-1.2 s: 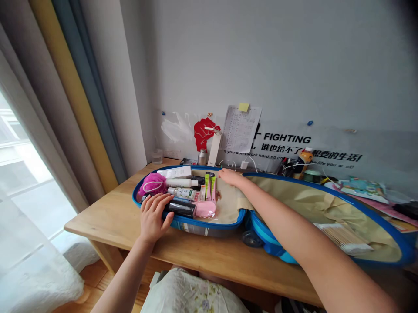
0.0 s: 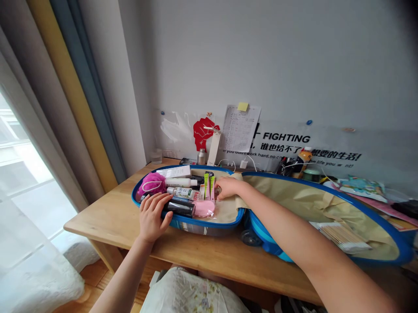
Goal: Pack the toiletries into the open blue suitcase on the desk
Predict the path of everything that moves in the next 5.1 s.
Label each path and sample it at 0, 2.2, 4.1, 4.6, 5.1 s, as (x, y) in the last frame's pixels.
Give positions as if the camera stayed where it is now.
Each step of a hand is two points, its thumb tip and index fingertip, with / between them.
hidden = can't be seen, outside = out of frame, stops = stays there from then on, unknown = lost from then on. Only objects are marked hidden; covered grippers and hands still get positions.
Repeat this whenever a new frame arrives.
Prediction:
pack of cotton swabs: (340, 235) hidden (209, 193) stops
white and blue flat box: (349, 247) (349, 247) hidden (324, 231) (257, 182)

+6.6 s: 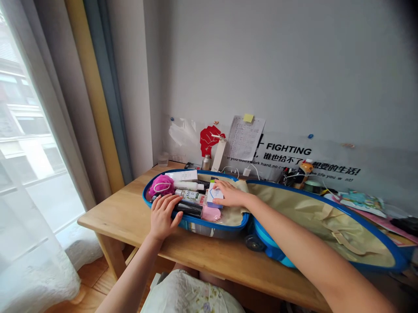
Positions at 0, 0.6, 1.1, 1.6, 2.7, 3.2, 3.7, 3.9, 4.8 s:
open blue suitcase: (255, 217) (255, 217) (255, 217) (252, 216) (187, 204) stops
white and blue flat box: (215, 195) (215, 195) (215, 195) (215, 195) (215, 195) (215, 195) (165, 181) (165, 179) (265, 226)
left hand: (181, 210)/(182, 198) (179, 210)/(181, 194) (225, 228)/(229, 218) (221, 226)/(226, 224) (150, 210)/(156, 207) (152, 206)/(157, 206) (171, 181)/(159, 178) (169, 181)/(159, 175) (261, 238)/(260, 215)
right hand: (214, 201)/(212, 189) (315, 237)/(309, 233) (335, 265)/(331, 254) (331, 265)/(328, 258) (241, 244)/(238, 236) (307, 239)/(289, 225) stops

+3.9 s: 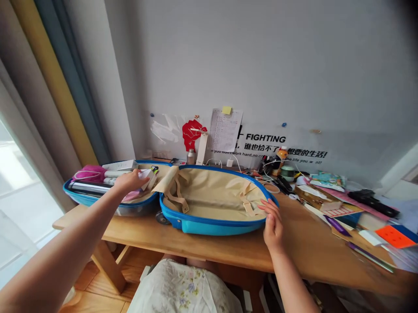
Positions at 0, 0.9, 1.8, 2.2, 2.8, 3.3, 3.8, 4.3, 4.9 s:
white and blue flat box: (144, 175) (239, 209) stops
black cylindrical bottle: (91, 189) (91, 189) (91, 189) (91, 189) (101, 189) (113, 176) (209, 193) (202, 212) (204, 215)
left hand: (149, 177)/(139, 173) (234, 220)/(236, 200) unknown

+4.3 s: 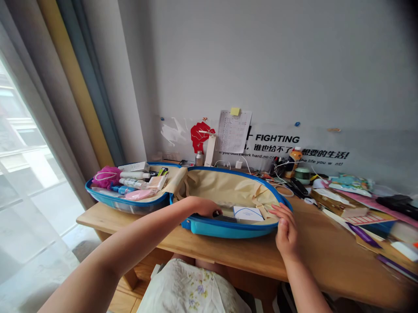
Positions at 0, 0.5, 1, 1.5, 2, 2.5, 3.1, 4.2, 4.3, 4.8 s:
long white carton: (134, 167) (134, 167) (139, 163) (142, 166) (147, 155) (205, 170) (214, 195) (213, 203) (215, 206) (217, 207)
left hand: (214, 222)/(223, 216) (214, 200)/(217, 195) (147, 166)/(148, 158) (144, 171)/(147, 162) (149, 159)/(150, 149) (211, 174)/(217, 155) (226, 197)/(232, 179) (226, 204)/(235, 191) (226, 208)/(237, 199) (227, 214)/(234, 204)

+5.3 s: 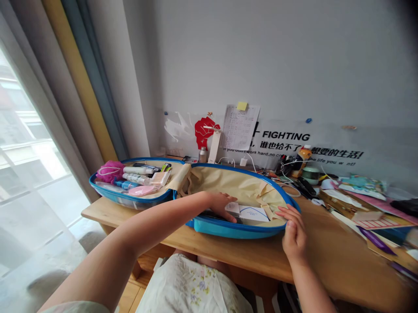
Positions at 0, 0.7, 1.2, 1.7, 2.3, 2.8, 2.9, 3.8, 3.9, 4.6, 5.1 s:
pack of cotton swabs: (160, 178) (160, 178) (160, 178) (160, 178) (181, 161) (253, 204) (257, 210) (261, 213) (259, 211) (255, 214) (255, 214)
left hand: (234, 223)/(236, 199) (235, 219)/(235, 192) (172, 163)/(170, 165) (174, 179)/(161, 170) (183, 168)/(175, 150) (249, 217)/(252, 197) (251, 222)/(254, 202) (267, 220)/(258, 201) (266, 215)/(258, 199) (143, 170)/(152, 163) (133, 182)/(143, 176)

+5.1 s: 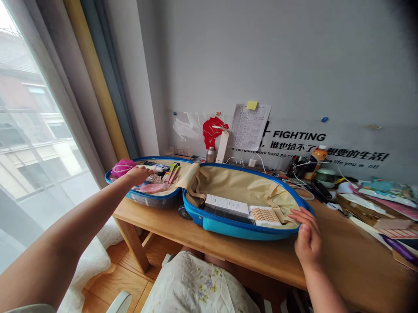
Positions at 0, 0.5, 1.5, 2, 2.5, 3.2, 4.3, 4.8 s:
small clear bottle with label: (151, 177) (171, 165) (223, 190) (220, 191) stops
slim white bottle: (154, 168) (154, 168) (154, 168) (154, 168) (154, 168) (152, 168) (226, 179) (220, 185)
left hand: (145, 179)/(153, 174) (162, 168)/(168, 161) (222, 197)/(224, 193) unknown

